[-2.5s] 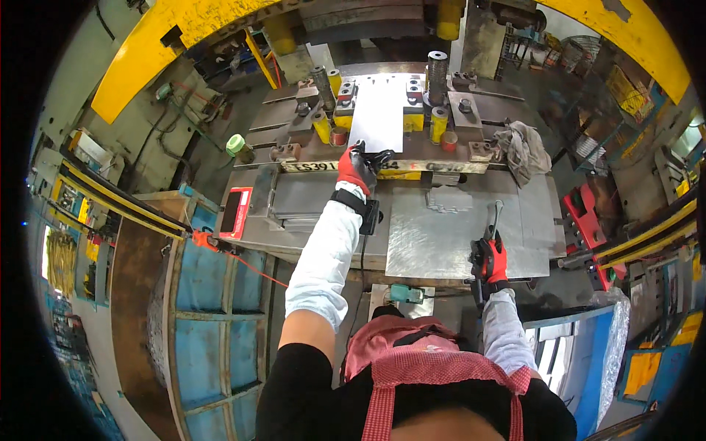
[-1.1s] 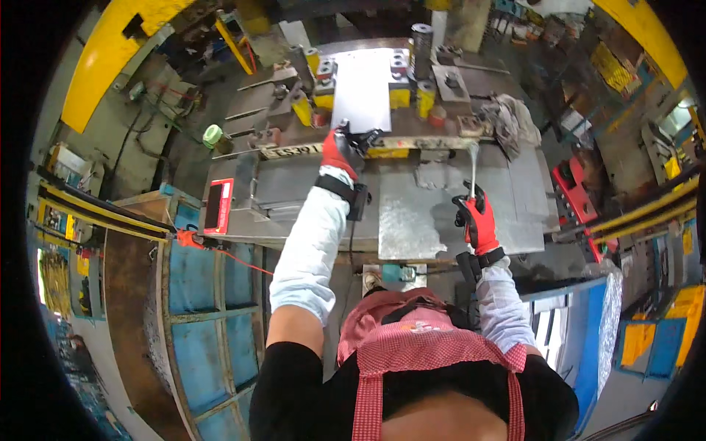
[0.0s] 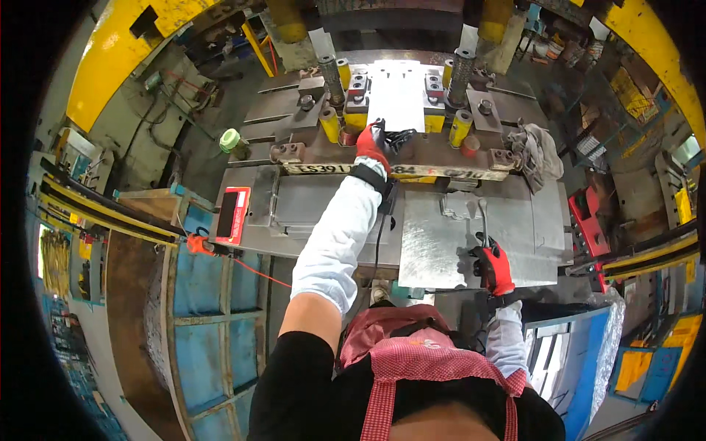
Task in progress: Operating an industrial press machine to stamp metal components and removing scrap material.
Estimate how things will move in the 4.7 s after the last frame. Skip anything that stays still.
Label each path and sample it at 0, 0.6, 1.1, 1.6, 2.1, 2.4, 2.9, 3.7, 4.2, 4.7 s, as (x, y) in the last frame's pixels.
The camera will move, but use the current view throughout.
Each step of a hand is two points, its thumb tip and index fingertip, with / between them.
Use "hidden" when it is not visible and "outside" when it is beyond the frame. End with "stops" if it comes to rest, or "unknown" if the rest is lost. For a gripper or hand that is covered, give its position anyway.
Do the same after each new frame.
metal pickup wand with round tip: (485, 226) (514, 246) (515, 245) (515, 244) (515, 243) (515, 244) (514, 223) (484, 173) (496, 218) (415, 237)
rectangular metal sheet: (396, 101) (396, 99) (396, 99) (396, 99) (396, 99) (396, 99) (396, 99) (400, 104) (348, 128) (391, 222)
small stamped metal plate: hidden hidden hidden hidden hidden hidden hidden (455, 140) (464, 205) (464, 205)
left hand: (379, 119)/(395, 117) (347, 264)/(339, 246) (346, 263)/(342, 245) (345, 261)/(341, 245) (346, 261)/(340, 244) (345, 262)/(340, 243) (346, 265)/(343, 247) (394, 129)/(409, 128) (320, 153)/(318, 139) (364, 170)/(374, 162)
right hand: (483, 250)/(482, 237) (506, 261)/(505, 254) (505, 260)/(505, 251) (506, 261)/(506, 252) (505, 260)/(506, 249) (505, 262)/(505, 251) (500, 258)/(514, 230) (483, 209)/(482, 189) (490, 252)/(495, 231) (449, 272)/(439, 235)

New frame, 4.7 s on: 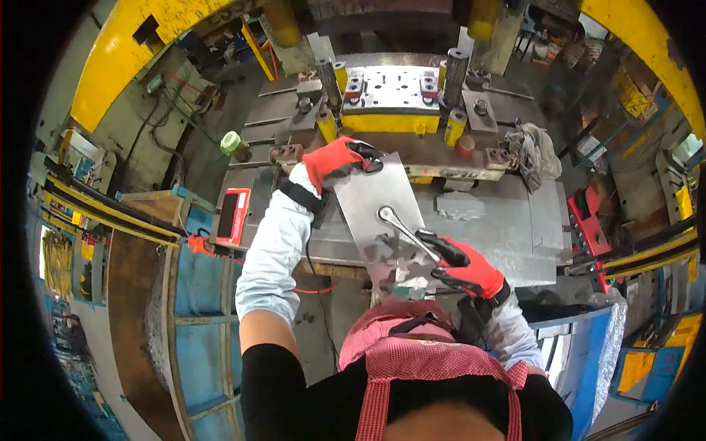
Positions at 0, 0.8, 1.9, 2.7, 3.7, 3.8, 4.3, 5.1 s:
metal pickup wand with round tip: (409, 235) (421, 108) (509, 241) (510, 242) (464, 179) (413, 122) (471, 179) (465, 213)
rectangular metal sheet: (385, 220) (393, 117) (394, 114) hidden (392, 118) (384, 117) (381, 146) (127, 299)
small stamped metal plate: hidden hidden hidden hidden (388, 95) (388, 95) (448, 148) (460, 204)
left hand: (360, 170)/(370, 162) (373, 150)/(398, 149) (369, 144)/(390, 144) (369, 143)/(391, 143) (377, 147)/(397, 152) (373, 149)/(394, 154) (363, 193)/(368, 191) (162, 301)/(171, 290)
right hand: (443, 270)/(433, 233) (433, 138)/(428, 124) (505, 255)/(500, 252) (505, 254)/(500, 254) (471, 216)/(471, 193) (434, 153)/(431, 141) (475, 215)/(473, 194) (467, 243)/(467, 224)

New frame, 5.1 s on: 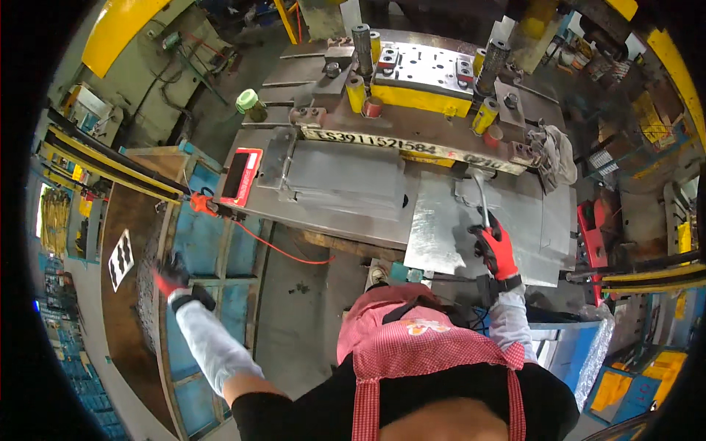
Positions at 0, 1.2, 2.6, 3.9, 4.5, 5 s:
metal pickup wand with round tip: (483, 202) (461, 197) (529, 234) (528, 233) (528, 232) (461, 96)
rectangular metal sheet: (345, 173) (419, 111) (420, 93) hidden (419, 93) (422, 100)
left hand: (157, 262)/(167, 251) (389, 126)/(397, 124) (398, 119)/(411, 118) (390, 119)/(404, 117) (398, 120)/(409, 120) (400, 121)/(415, 128)
right hand: (481, 232)/(483, 213) (466, 241)/(460, 218) (518, 244)/(515, 246) (518, 244)/(516, 240) (513, 246)/(511, 246) (464, 128)/(461, 118)

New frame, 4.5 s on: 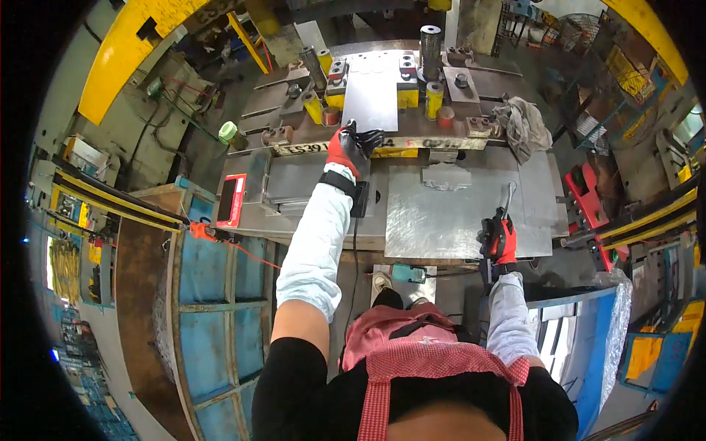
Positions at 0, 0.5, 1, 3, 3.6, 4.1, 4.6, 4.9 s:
metal pickup wand with round tip: (507, 204) (399, 86) (459, 159) (520, 217) (520, 216) (519, 219) (426, 106) (394, 71)
rectangular metal sheet: (372, 95) (373, 99) (371, 98) (372, 80) stops
small stamped metal plate: hidden (365, 62) (429, 127) (447, 176) (447, 176) (447, 176) hidden hidden
left hand: (352, 122)/(364, 120) (355, 123)/(371, 127) (352, 125)/(371, 128) (335, 240)/(331, 223) (336, 240)/(331, 222) (336, 243)/(330, 225) (341, 239)/(337, 231) (367, 157)/(373, 157)
right hand: (495, 221)/(494, 222) (407, 114)/(405, 106) (460, 188)/(462, 171) (506, 229)/(506, 235) (506, 229)/(507, 234) (505, 231)/(503, 233) (436, 141)/(436, 128) (396, 100)/(391, 94)

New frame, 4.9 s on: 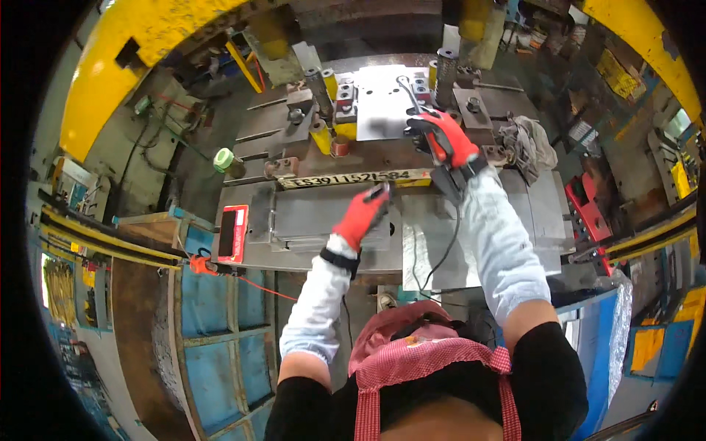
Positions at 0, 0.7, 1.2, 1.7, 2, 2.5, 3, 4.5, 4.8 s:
metal pickup wand with round tip: (413, 99) (495, 228) (416, 247) (409, 119) (408, 113) (420, 107) (509, 230) stops
rectangular metal sheet: (384, 105) (367, 131) (391, 237) (387, 130) (389, 124) (391, 121) (384, 123) hidden (385, 121)
small stamped metal plate: (387, 80) (460, 203) stops
left hand: (383, 191)/(387, 189) (355, 161)/(355, 152) (356, 189)/(363, 182) (362, 178)/(387, 179) (368, 158)/(392, 156) (366, 154)/(388, 152) (362, 154)/(383, 153) stops
right hand: (416, 132)/(410, 125) (494, 255)/(493, 235) (452, 279)/(442, 239) (441, 148)/(426, 135) (422, 130)/(414, 126) (427, 131)/(423, 120) (499, 253)/(504, 237) (498, 250)/(499, 243) (496, 251)/(500, 237)

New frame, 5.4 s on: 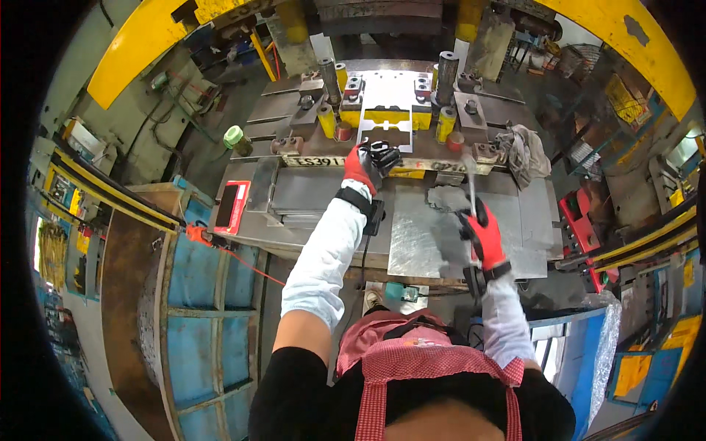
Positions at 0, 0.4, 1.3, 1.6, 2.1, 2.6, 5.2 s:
metal pickup wand with round tip: (472, 187) (414, 94) (479, 239) (480, 224) (482, 223) (485, 223) (511, 269)
rectangular metal sheet: (386, 114) (395, 107) (270, 264) (183, 317) hidden hidden hidden
small stamped metal plate: (387, 93) (401, 84) hidden hidden (451, 198) stops
left hand: (364, 140)/(383, 143) (369, 141)/(389, 140) (260, 309)/(261, 303) (191, 348)/(192, 339) (243, 251)/(244, 248) (307, 259)/(300, 242) (421, 253)/(423, 229)
right hand: (466, 216)/(470, 198) (408, 107)/(403, 109) (478, 244)/(475, 235) (480, 241)/(470, 235) (474, 243)/(472, 236) (475, 245)/(475, 240) (503, 299)/(508, 282)

